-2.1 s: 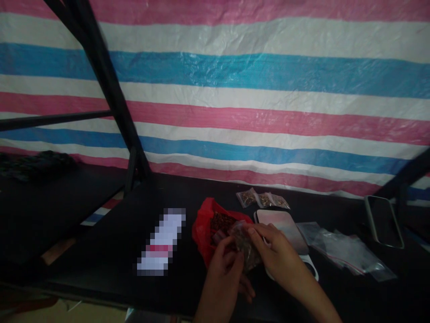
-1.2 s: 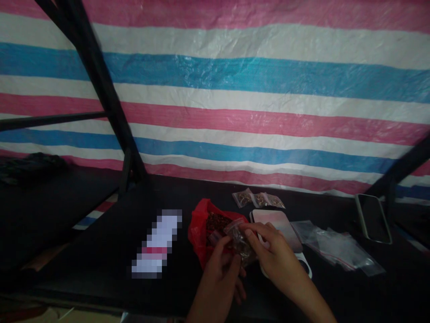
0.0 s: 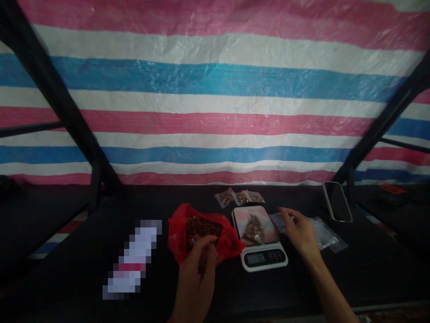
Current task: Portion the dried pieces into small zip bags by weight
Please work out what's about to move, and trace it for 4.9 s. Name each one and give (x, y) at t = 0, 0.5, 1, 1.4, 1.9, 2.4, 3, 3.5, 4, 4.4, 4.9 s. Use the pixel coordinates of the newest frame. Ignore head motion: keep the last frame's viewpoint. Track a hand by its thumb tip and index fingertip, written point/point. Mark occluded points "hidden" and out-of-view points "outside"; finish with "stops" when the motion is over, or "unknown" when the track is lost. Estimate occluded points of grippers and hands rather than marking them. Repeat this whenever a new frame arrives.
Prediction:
small clear zip bag of dried pieces: (254, 227) (254, 227) (254, 228) (253, 219) (226, 245) (213, 248) (222, 246) (224, 245) (219, 245) stops
left hand: (213, 244)/(216, 241) (207, 249)/(210, 243) (208, 248)/(212, 242) (214, 243)/(215, 237) (220, 241)/(225, 234) (203, 230)/(210, 239) (211, 236)/(218, 237) (215, 239)/(223, 240) (209, 235)/(212, 235) stops
right hand: (282, 208)/(276, 210) (269, 213)/(265, 216) (268, 214)/(264, 215) (267, 213)/(263, 218) (237, 226)/(233, 232) (218, 237)/(217, 243) (224, 233)/(224, 239) (222, 235)/(222, 242) (223, 233)/(222, 237) (221, 235)/(219, 242) (221, 233)/(221, 238)

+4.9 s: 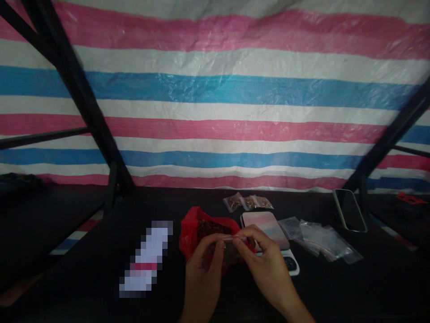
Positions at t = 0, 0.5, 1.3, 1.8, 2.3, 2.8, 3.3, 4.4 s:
small clear zip bag of dried pieces: (230, 249) (232, 254) (274, 205) stops
small clear zip bag: hidden hidden hidden (326, 239) (295, 257) (234, 292) (189, 270) (204, 262)
small clear scoop cup: (207, 245) (207, 245) (207, 245) (207, 245) (207, 245) (207, 245) (208, 246) (219, 222)
left hand: (225, 240)/(227, 240) (229, 246)/(234, 246) (196, 240)/(210, 235) (203, 245)/(217, 248) (248, 281)/(250, 251) (235, 282)/(234, 268) (193, 259)/(193, 250) (204, 261)/(206, 248)
right hand: (234, 237)/(233, 241) (233, 242)/(231, 250) (284, 196)/(281, 199) (321, 241)/(315, 236) (249, 291)/(240, 279) (242, 270)/(244, 275) (207, 250)/(206, 244) (220, 224)/(221, 222)

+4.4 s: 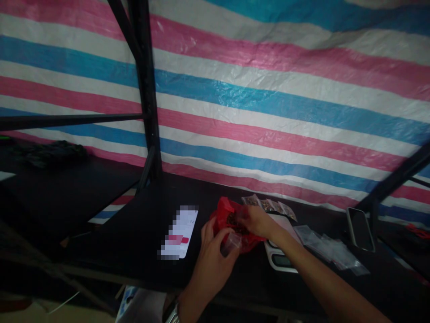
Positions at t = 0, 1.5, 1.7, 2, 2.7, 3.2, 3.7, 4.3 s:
small clear zip bag: (232, 244) (207, 230) (211, 229) (209, 228) (212, 239) (208, 248) (208, 250) (214, 233)
small clear scoop cup: (241, 215) hidden (236, 218) (235, 220) (238, 226) (235, 235) (234, 237) (236, 230)
red plastic bag of dried pieces: (234, 223) hidden (232, 227) (234, 226) (234, 231) (235, 233) (234, 232) (241, 227)
left hand: (232, 243)/(234, 233) (214, 213)/(209, 213) (221, 216)/(215, 216) (214, 212)/(209, 210) (223, 224)/(217, 225) (219, 225)/(215, 227) (214, 233)/(211, 236) (228, 226)/(219, 224)

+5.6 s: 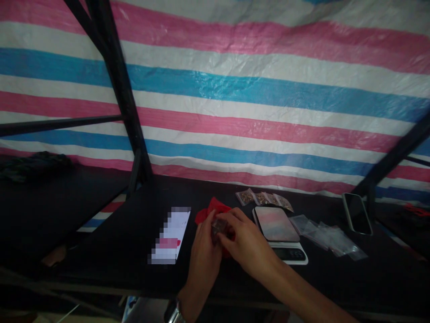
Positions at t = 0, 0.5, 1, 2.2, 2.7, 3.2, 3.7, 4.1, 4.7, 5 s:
small clear zip bag: (215, 233) (218, 232) (221, 232) (215, 246) (212, 245) (208, 245) (216, 245) (216, 242) (203, 239) (199, 240)
small clear scoop cup: (220, 225) (223, 221) (227, 221) (227, 232) (230, 229) (229, 228) (230, 226) (221, 231) (230, 226) (224, 223)
left hand: (216, 235)/(215, 213) (223, 231)/(218, 216) (225, 232)/(220, 214) (220, 242)/(219, 237) unknown
right hand: (221, 234)/(212, 220) (226, 227)/(217, 214) (227, 230)/(220, 213) (235, 239)/(224, 235) (232, 234)/(224, 230) (227, 238)/(221, 228) (233, 225)/(228, 218) (225, 239)/(214, 224) (231, 233)/(226, 222) (223, 228)/(219, 217)

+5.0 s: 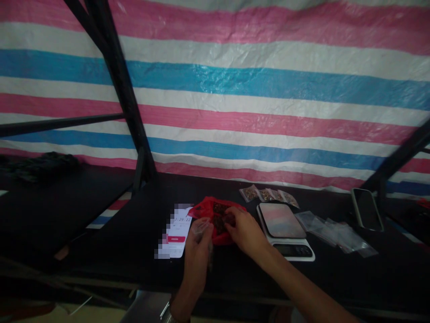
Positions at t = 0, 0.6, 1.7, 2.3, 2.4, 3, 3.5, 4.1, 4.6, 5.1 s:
small clear zip bag: (204, 236) (206, 233) (212, 230) (204, 231) (206, 231) (201, 220) (194, 220) (208, 223) (206, 221) (199, 216)
small clear scoop cup: (228, 219) (228, 214) (221, 216) (228, 215) (228, 213) (225, 205) (223, 211) (218, 213) (226, 204) hidden
left hand: (214, 223)/(208, 220) (213, 223)/(213, 219) (221, 225)/(218, 221) (215, 223)/(212, 222) (215, 223)/(212, 223) (209, 210)/(206, 210) (205, 210)/(201, 210) (215, 217)/(212, 212) (213, 215)/(210, 211) (211, 211)/(203, 207)
right hand: (228, 224)/(223, 214) (229, 220)/(227, 211) (221, 225)/(216, 210) (231, 215)/(226, 211) (233, 210)/(227, 208) (226, 209)/(222, 205) (219, 214)/(215, 214) (219, 216)/(213, 211) (227, 212)/(220, 205) (234, 206)/(228, 203)

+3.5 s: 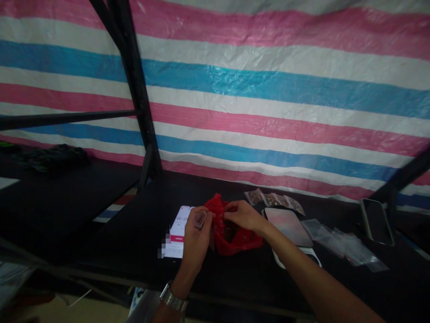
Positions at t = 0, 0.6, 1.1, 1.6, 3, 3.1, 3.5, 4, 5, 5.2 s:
small clear zip bag: (200, 221) (213, 224) (211, 223) (205, 217) (217, 221) (217, 222) (212, 223) (213, 229) (245, 237) (250, 234)
small clear scoop cup: (229, 214) (225, 216) (233, 206) hidden (225, 211) (221, 214) (238, 208) (232, 216) (239, 214) (239, 214)
left hand: (211, 211)/(207, 211) (221, 219)/(218, 214) (219, 217)/(216, 213) (217, 212)/(209, 208) (223, 216)/(220, 208) (222, 219)/(219, 207) (218, 218)/(215, 209) (220, 222)/(215, 215) (241, 224)/(248, 218) (239, 217)/(243, 216)
right hand: (224, 216)/(220, 216) (226, 218)/(220, 213) (234, 214)/(226, 207) (239, 209)/(233, 205) (229, 216)/(225, 209) (226, 221)/(218, 211) (240, 214)/(232, 208) (233, 221)/(228, 216) (254, 229)/(250, 237) (259, 219)/(253, 224)

